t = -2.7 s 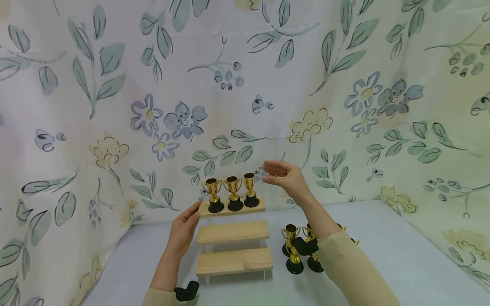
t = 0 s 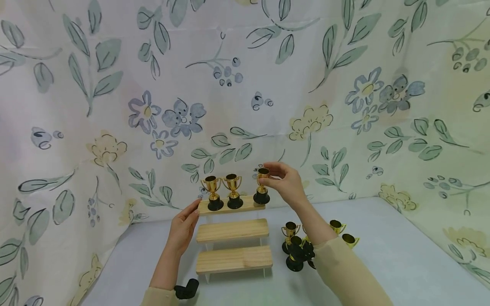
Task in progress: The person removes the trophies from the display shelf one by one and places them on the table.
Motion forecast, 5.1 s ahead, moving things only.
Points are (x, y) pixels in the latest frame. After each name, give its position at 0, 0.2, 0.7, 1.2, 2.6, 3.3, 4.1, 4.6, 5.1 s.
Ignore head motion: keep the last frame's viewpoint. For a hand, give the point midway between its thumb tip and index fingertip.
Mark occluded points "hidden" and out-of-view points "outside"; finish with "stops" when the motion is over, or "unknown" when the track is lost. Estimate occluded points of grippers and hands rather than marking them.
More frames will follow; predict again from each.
small gold trophy: (263, 185) (265, 187) (278, 195) (291, 210) (304, 246) (309, 261) (308, 266) stops
right hand: (261, 173) (264, 175) (279, 182) (293, 198) (304, 240) (301, 253) (299, 263) stops

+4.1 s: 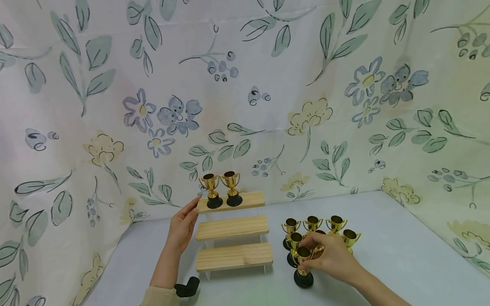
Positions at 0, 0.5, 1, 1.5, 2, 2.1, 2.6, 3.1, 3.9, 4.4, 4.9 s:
small gold trophy: (303, 267) (303, 269) (302, 268) (302, 269) (300, 276) stops
right hand: (299, 260) (300, 263) (300, 263) (300, 257) (303, 248) (302, 244) (283, 208) (258, 185) (239, 173) stops

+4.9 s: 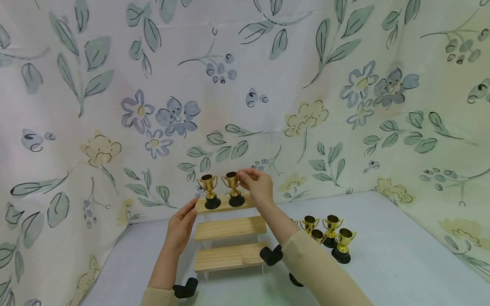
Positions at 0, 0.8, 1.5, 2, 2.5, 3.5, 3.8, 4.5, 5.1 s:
small gold trophy: (234, 189) (252, 187) (282, 198) (307, 209) (323, 224) (327, 241) (325, 244) (324, 257) (323, 263)
right hand: (238, 172) (261, 170) (292, 182) (319, 193) (337, 208) (342, 225) (337, 227) (332, 240) (331, 248)

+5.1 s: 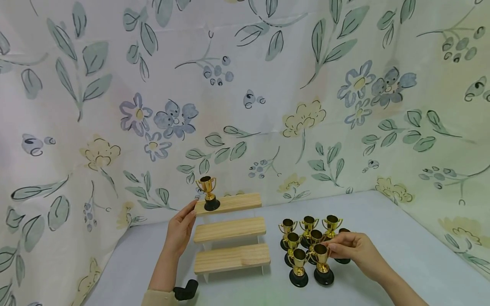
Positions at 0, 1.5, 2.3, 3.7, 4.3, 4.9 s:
right hand: (330, 248) (332, 252) (330, 239) (244, 190) (222, 179) (212, 177)

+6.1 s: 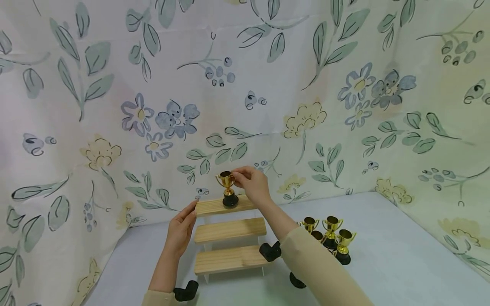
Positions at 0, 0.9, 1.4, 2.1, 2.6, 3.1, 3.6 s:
small gold trophy: (228, 189) (276, 184) (304, 195) (349, 212) (354, 244) (357, 256) (353, 263)
right hand: (231, 173) (285, 169) (314, 181) (363, 199) (362, 227) (366, 238) (361, 245)

